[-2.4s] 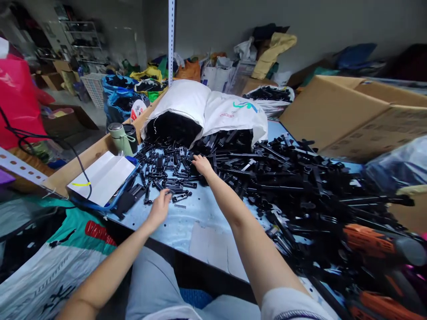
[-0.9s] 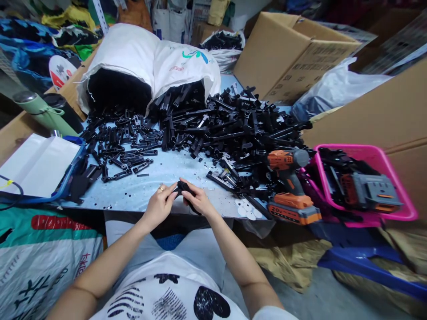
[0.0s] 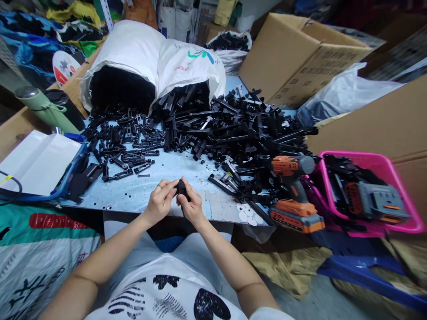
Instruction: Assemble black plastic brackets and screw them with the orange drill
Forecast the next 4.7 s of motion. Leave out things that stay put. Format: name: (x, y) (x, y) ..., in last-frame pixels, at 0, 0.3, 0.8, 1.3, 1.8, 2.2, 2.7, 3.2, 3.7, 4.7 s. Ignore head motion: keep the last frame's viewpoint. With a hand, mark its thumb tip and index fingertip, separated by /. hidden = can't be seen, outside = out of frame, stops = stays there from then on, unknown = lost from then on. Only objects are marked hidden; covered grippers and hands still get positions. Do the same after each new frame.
black plastic channel bracket: (183, 196) (175, 197) (167, 195) (164, 197) (163, 196) (176, 189) (176, 189) (176, 189) (176, 189) (173, 189)
short black plastic link: (177, 188) (163, 192) hidden hidden hidden (165, 200) stops
long black plastic arm: hidden hidden (204, 165) (187, 204) (187, 200) (200, 196) (200, 196) (195, 196) (200, 197) (197, 196)
left hand: (173, 188)/(178, 180) (165, 192)/(168, 182) (169, 196)/(174, 190) (180, 206)/(179, 192) (183, 204)/(181, 191) (189, 163)/(193, 162) (195, 159)/(196, 158) (190, 165)/(191, 166) (196, 164)/(197, 165) (160, 185)/(162, 181)
right hand: (178, 194)/(179, 177) (189, 165)/(190, 160) (201, 165)/(202, 166) (189, 208)/(192, 204) (192, 202)/(195, 197) (204, 172)/(205, 169) (205, 166)/(204, 162) (189, 186)/(189, 182) (186, 199)/(188, 185) (186, 199)/(188, 184)

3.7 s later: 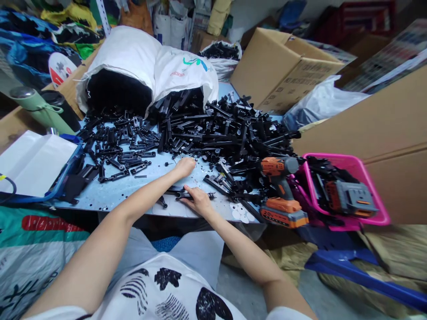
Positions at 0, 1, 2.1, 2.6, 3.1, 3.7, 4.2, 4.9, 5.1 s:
black plastic channel bracket: (173, 192) (169, 189) (169, 190) (172, 201) (188, 256) (172, 167) stops
long black plastic arm: (196, 196) (193, 196) (190, 196) (191, 203) hidden hidden hidden hidden hidden
black plastic channel bracket: hidden hidden hidden hidden hidden hidden (168, 147) (157, 152) (167, 173)
left hand: (191, 165)/(193, 166) (157, 185)/(159, 182) (182, 199)/(179, 188) (175, 197)/(167, 197) (169, 266)/(192, 234) (163, 157)/(162, 153) (152, 145)/(151, 144) (149, 180)/(148, 174) (149, 185)/(147, 178)
right hand: (182, 198)/(184, 185) (182, 199)/(184, 184) (186, 199)/(181, 190) (189, 208)/(200, 203) (203, 236)/(185, 214) (164, 139)/(162, 139) (177, 147)/(178, 150) (161, 150)/(164, 148) (170, 181)/(168, 173)

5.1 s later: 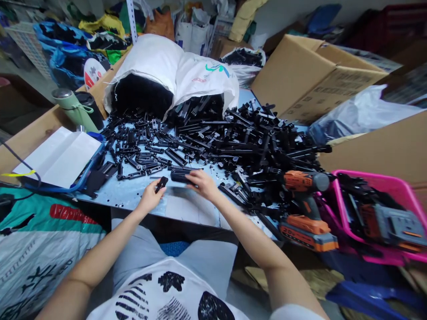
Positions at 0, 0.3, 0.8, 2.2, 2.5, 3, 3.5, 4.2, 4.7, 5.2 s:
black plastic channel bracket: (183, 177) (195, 200) (197, 203) (185, 202) (182, 200) (180, 202) (189, 195) (189, 195) (186, 196) (184, 197)
short black plastic link: (161, 184) (169, 190) (181, 194) hidden hidden hidden (177, 207) stops
long black plastic arm: hidden hidden hidden (234, 213) (226, 216) (239, 207) (227, 200) (216, 204) stops
left hand: (165, 187)/(163, 181) (170, 192)/(171, 185) (182, 197)/(185, 188) (182, 202)/(187, 195) (198, 221)/(196, 202) (196, 212)/(194, 202) (214, 172)/(216, 171) (168, 188)/(168, 184) (168, 195)/(170, 190) (167, 197)/(171, 195)
right hand: (186, 186)/(185, 177) (206, 193)/(209, 182) (189, 197)/(185, 184) (212, 212)/(209, 207) (203, 220)/(205, 215) (202, 212)/(204, 209) (209, 199)/(210, 197) (226, 176)/(225, 174) (206, 195)/(205, 196) (201, 197)/(197, 197)

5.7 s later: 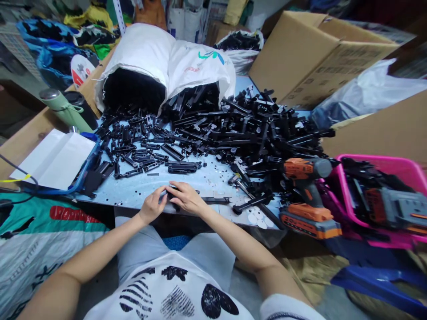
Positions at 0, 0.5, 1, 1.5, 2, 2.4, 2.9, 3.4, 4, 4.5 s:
black plastic channel bracket: (179, 196) (181, 193) (183, 194) (193, 245) (190, 195) (185, 171) stops
long black plastic arm: (213, 200) (213, 200) (208, 202) (213, 250) hidden hidden hidden hidden hidden hidden
black plastic channel bracket: (172, 152) (172, 152) (172, 152) (172, 152) (172, 152) (171, 138) (198, 191) (197, 194) (196, 189) (192, 200)
short black plastic link: hidden hidden hidden hidden hidden hidden (165, 177) (182, 184) (184, 185) (177, 190)
left hand: (165, 196)/(167, 189) (176, 202)/(171, 205) (181, 204)/(178, 197) (190, 230)/(188, 230) (198, 206)/(197, 188) (171, 171)/(170, 167) (167, 176)/(167, 170) (183, 188)/(186, 178) (186, 189)/(191, 179) (178, 192)/(179, 180)
right hand: (174, 202)/(169, 189) (172, 196)/(166, 185) (190, 203)/(192, 185) (220, 255)/(218, 237) (181, 158)/(182, 157) (172, 150)/(171, 136) (200, 198)/(200, 182) (195, 183)/(187, 173) (194, 193)/(189, 178) (205, 194)/(203, 181)

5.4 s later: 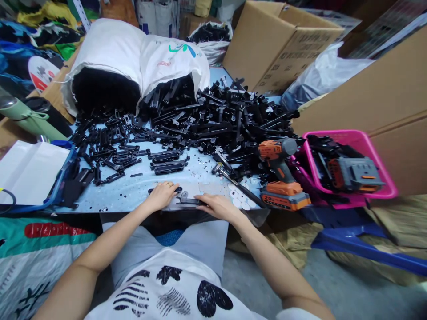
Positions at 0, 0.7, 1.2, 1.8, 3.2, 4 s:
black plastic channel bracket: (165, 191) (163, 193) (166, 192) (169, 191) (175, 195) (176, 189)
long black plastic arm: (192, 202) (188, 194) (190, 194) (194, 194) (192, 198) hidden
left hand: (175, 193)/(178, 185) (179, 200)/(179, 189) (194, 172)/(193, 165) (155, 176)/(154, 179) (182, 196)/(172, 194) (182, 196)/(181, 183)
right hand: (201, 205)/(196, 198) (191, 199)/(193, 193) (195, 195)/(199, 191) (188, 151)/(188, 150) (194, 200)/(205, 196) (179, 141)/(177, 141)

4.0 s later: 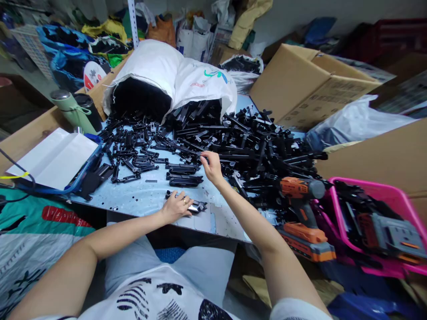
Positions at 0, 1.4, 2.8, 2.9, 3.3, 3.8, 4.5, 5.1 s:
black plastic channel bracket: (189, 204) (183, 183) stops
black plastic channel bracket: hidden (187, 210) (182, 196) (185, 202) (180, 205) (172, 201) (171, 203) (183, 203)
short black plastic link: hidden (168, 170) (173, 192) (174, 208) hidden hidden hidden (173, 211)
long black plastic arm: hidden hidden hidden hidden hidden (193, 217) (196, 210) (201, 213)
left hand: (193, 212)/(194, 197) (172, 171)/(171, 164) (173, 195)/(174, 185) (173, 200)/(167, 188) (186, 207)/(193, 204) (186, 207)/(190, 202) (189, 216)/(188, 201) (189, 171)/(190, 165)
right hand: (202, 157)/(199, 155) (186, 216)/(182, 203) (181, 196)/(178, 182) (179, 178)/(177, 167) (185, 148)/(184, 147) (197, 223)/(201, 220) (196, 213)/(198, 211) (204, 215)/(206, 211)

